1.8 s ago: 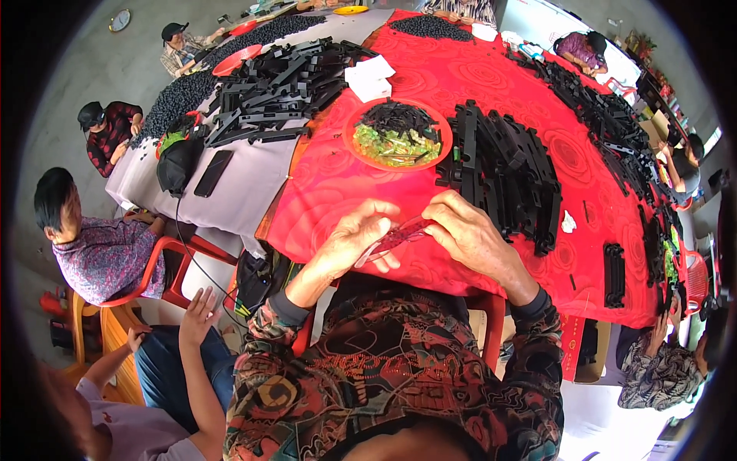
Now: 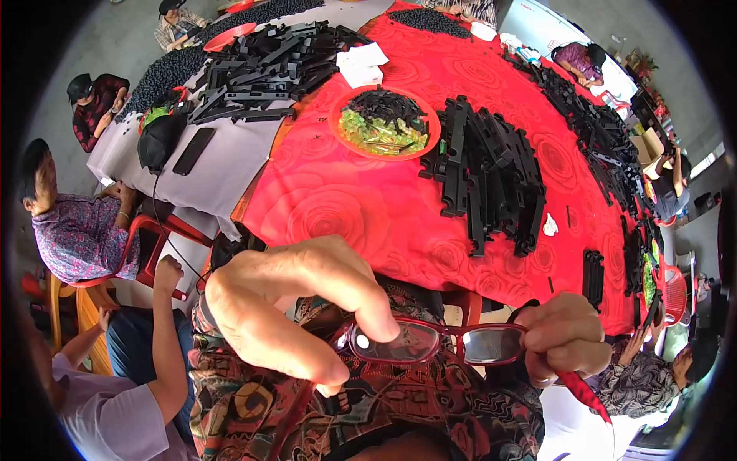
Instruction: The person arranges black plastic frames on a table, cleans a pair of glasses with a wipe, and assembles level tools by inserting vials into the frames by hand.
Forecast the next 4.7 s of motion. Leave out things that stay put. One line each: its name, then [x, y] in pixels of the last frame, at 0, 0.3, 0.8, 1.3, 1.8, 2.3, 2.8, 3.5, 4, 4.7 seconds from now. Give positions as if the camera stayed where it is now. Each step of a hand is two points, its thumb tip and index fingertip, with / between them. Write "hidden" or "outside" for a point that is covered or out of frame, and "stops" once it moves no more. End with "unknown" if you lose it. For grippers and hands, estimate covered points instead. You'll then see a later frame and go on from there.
red-framed glasses: [449, 340] [452, 347] [465, 369] [484, 374] [504, 375] [530, 398] hidden hidden hidden hidden
left hand: [327, 398]/[330, 379] [322, 399]/[327, 396] [325, 426]/[318, 422] [331, 448]/[330, 459] [340, 458]/outside outside [233, 439]/[214, 431] [233, 440]/[207, 420] [350, 233]/[354, 225] [364, 186]/[364, 189]
right hand: [512, 365]/[550, 349] [510, 373]/[548, 362] [532, 426]/[576, 395] [546, 451]/[601, 421] outside/[613, 418] [600, 425]/[648, 417] [588, 437]/[630, 376] [580, 428]/[622, 403] [453, 150]/[469, 149] [459, 160]/[467, 161]

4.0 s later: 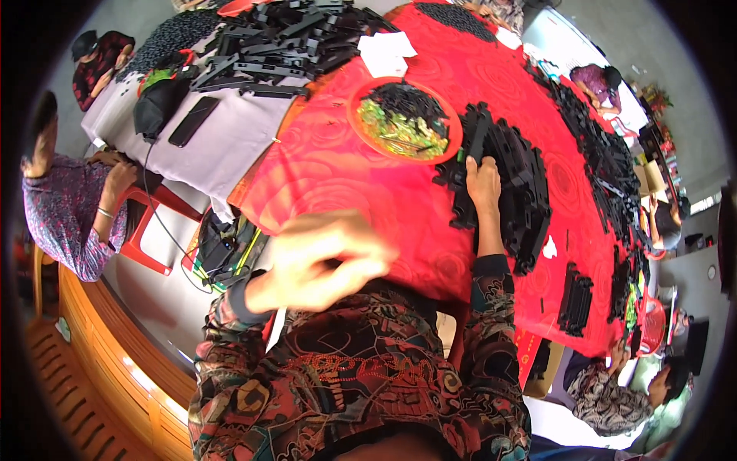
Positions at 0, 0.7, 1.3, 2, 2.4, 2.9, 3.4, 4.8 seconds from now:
thin metal rod: hidden [425, 147] [400, 143] [411, 208] [418, 202] stops
black plastic level frame: [476, 148] [473, 156] [474, 154] [474, 154] [474, 154] [478, 154] [461, 171] [357, 212]
left hand: [379, 259]/[384, 252] [376, 186]/[375, 189] [375, 210]/[374, 208] [362, 208]/[365, 207] [347, 216]/[349, 214] [343, 213]/[346, 209] [349, 212]/[352, 210] [340, 209]/[354, 211]
right hand: [469, 159]/[484, 160] [471, 168]/[478, 170] [406, 147]/[406, 143] [417, 215]/[423, 210] [468, 159]/[481, 151] [470, 155]/[486, 151] [447, 182]/[469, 172] [406, 236]/[414, 215]

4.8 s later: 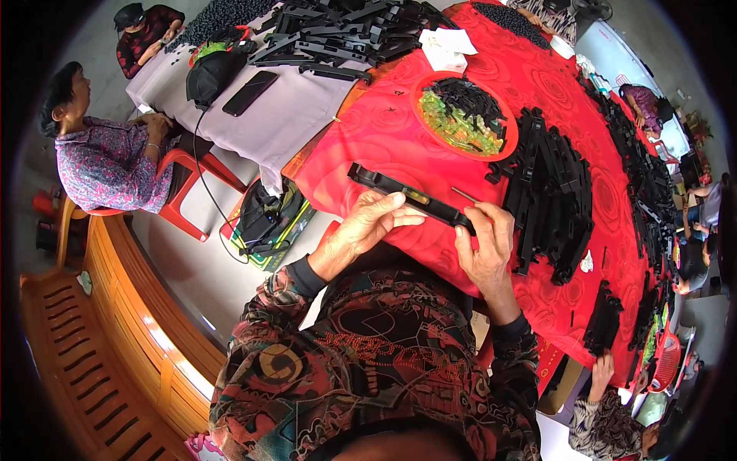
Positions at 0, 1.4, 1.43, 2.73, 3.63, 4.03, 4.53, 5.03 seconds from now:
black plastic level frame: [415, 198] [427, 214] [427, 214] [423, 213] [430, 212] [408, 191] [437, 216] [423, 235]
yellow-green level vial: [419, 198] hidden hidden hidden [463, 243] [443, 252] [479, 237] [481, 223]
left hand: [399, 193]/[412, 197] [427, 236]/[424, 217] [426, 238]/[423, 218] [420, 228]/[423, 222] [417, 246]/[428, 223] [423, 225]/[419, 198] [431, 238]/[438, 224] [377, 236]/[382, 204]
right hand: [459, 228]/[470, 208] [431, 221]/[437, 201] [431, 221]/[438, 201] [417, 250]/[423, 229] [471, 246]/[479, 235] [455, 245]/[457, 236] [490, 224]/[489, 219] [480, 221]/[480, 216]

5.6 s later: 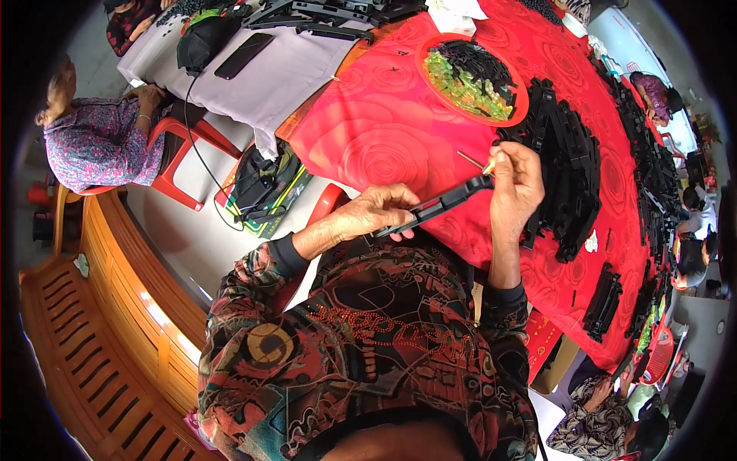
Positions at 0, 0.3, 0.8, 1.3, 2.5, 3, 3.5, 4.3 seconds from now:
black plastic level frame: [435, 207] [433, 204] [429, 203] [426, 192] [412, 177] [413, 179] [413, 180] [442, 172]
yellow-green level vial: [489, 167] [472, 173] [446, 182] [421, 191] [411, 175] [411, 177] [412, 178] hidden
left hand: [409, 221]/[419, 209] [412, 218]/[420, 203] [416, 217]/[427, 201] [410, 207]/[415, 194] [390, 199]/[398, 179] [391, 200]/[399, 181] [392, 199]/[399, 173] [421, 191]/[416, 182]
right hand: [496, 154]/[500, 148] [457, 194]/[465, 191] [438, 193]/[445, 191] [432, 202]/[436, 186] [420, 193]/[424, 174] [425, 195]/[424, 177] [424, 192]/[422, 178] [438, 175]/[447, 162]

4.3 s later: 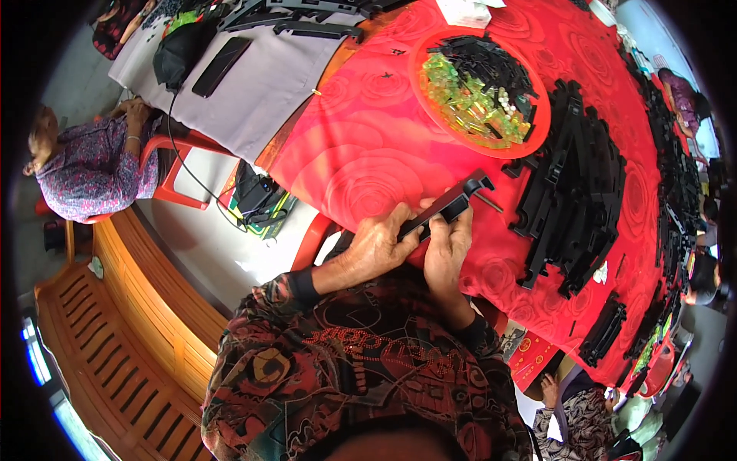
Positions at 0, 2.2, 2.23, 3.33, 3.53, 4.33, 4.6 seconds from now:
black plastic level frame: [440, 210] [467, 209] [468, 208] [466, 222] [465, 220] [460, 229] [453, 221]
left hand: [415, 231]/[410, 220] [449, 224]/[451, 223] [449, 225]/[452, 224] [440, 227]/[436, 219] [440, 224]/[440, 218] [437, 233]/[437, 223] [436, 254]/[438, 212]
right hand: [435, 215]/[447, 198] [463, 222]/[478, 186] [472, 219]/[483, 185] [513, 201]/[501, 189] [506, 204]/[493, 189] [496, 220]/[492, 200] [508, 195]/[499, 183]

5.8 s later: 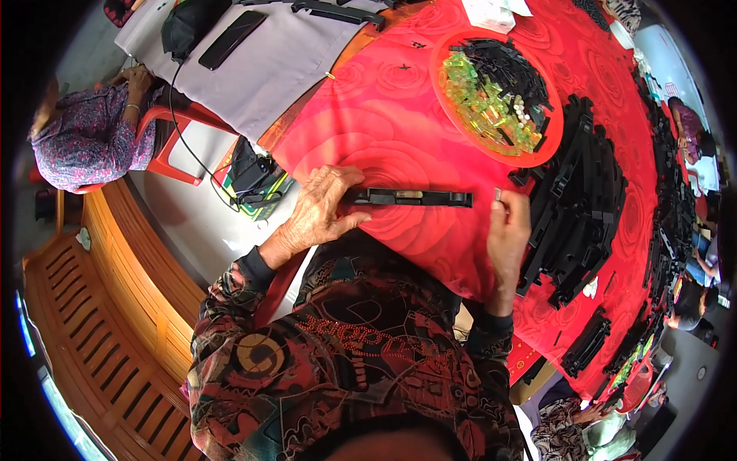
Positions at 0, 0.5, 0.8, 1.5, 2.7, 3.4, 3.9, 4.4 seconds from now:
thin metal rod: [499, 198] [456, 195] hidden hidden hidden hidden [488, 189] [487, 201]
black plastic level frame: [408, 197] [407, 198] [398, 199] [394, 199] [406, 200] [412, 197] [419, 197] [416, 166]
left hand: [367, 218]/[362, 179] [377, 212]/[375, 185] [380, 212]/[378, 186] [381, 214]/[380, 190] [381, 215]/[379, 190] [382, 209]/[376, 180] [405, 197]/[403, 180] [397, 177]/[392, 171]
right hand: [496, 203]/[500, 196] [495, 174]/[459, 180] [458, 178]/[431, 169] [441, 175]/[413, 171] [463, 180]/[432, 174] [532, 204]/[506, 191] [505, 190]/[513, 181] [507, 132]/[509, 128]

